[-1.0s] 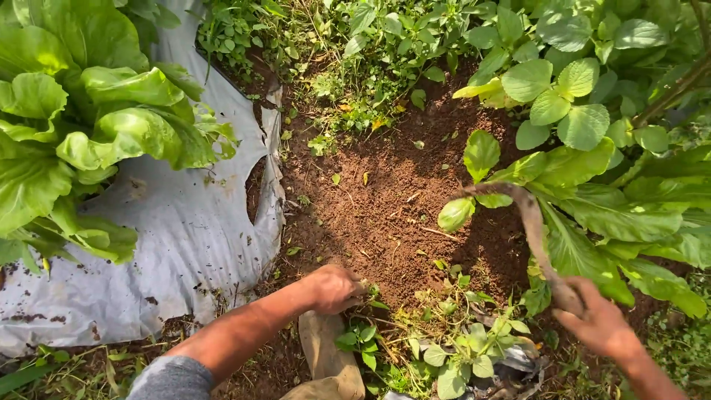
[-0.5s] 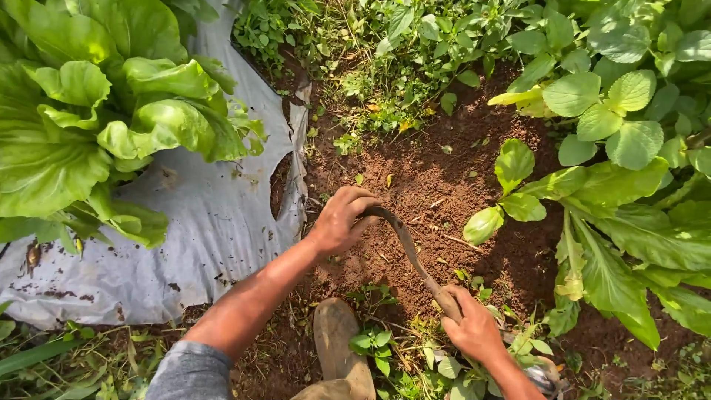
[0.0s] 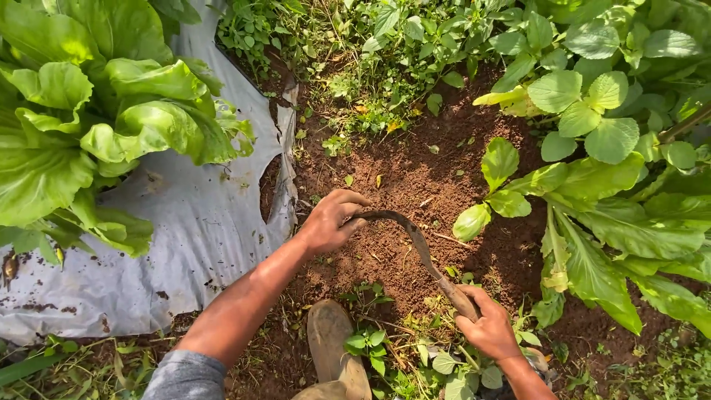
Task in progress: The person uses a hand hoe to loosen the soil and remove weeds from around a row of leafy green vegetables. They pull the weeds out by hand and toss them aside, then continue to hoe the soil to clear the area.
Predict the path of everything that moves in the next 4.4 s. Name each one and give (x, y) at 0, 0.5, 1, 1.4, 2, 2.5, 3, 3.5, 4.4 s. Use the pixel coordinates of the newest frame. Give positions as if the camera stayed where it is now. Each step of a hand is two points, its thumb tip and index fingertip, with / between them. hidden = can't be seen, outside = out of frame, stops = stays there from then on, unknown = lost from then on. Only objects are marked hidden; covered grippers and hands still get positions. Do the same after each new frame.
curved sickle-like hand hoe with wooden handle: (424, 253) (439, 230) (419, 244) (357, 271) (354, 280) (372, 267) (455, 311) (550, 289) (505, 296)
left hand: (364, 222)/(365, 219) (338, 261)/(321, 241) (318, 285)/(327, 295) (280, 267)/(269, 270) (295, 263)/(292, 279) (337, 269)/(329, 282) (304, 300)/(300, 303) (448, 369)/(427, 341) (434, 288)/(428, 290)
right hand: (459, 317)/(455, 291) (438, 304)/(443, 277) (448, 313)/(445, 282) (397, 330)/(388, 292) (400, 337)/(389, 305) (404, 335)/(399, 301) (513, 355)/(491, 318) (625, 360)/(605, 320) (574, 328)/(561, 290)

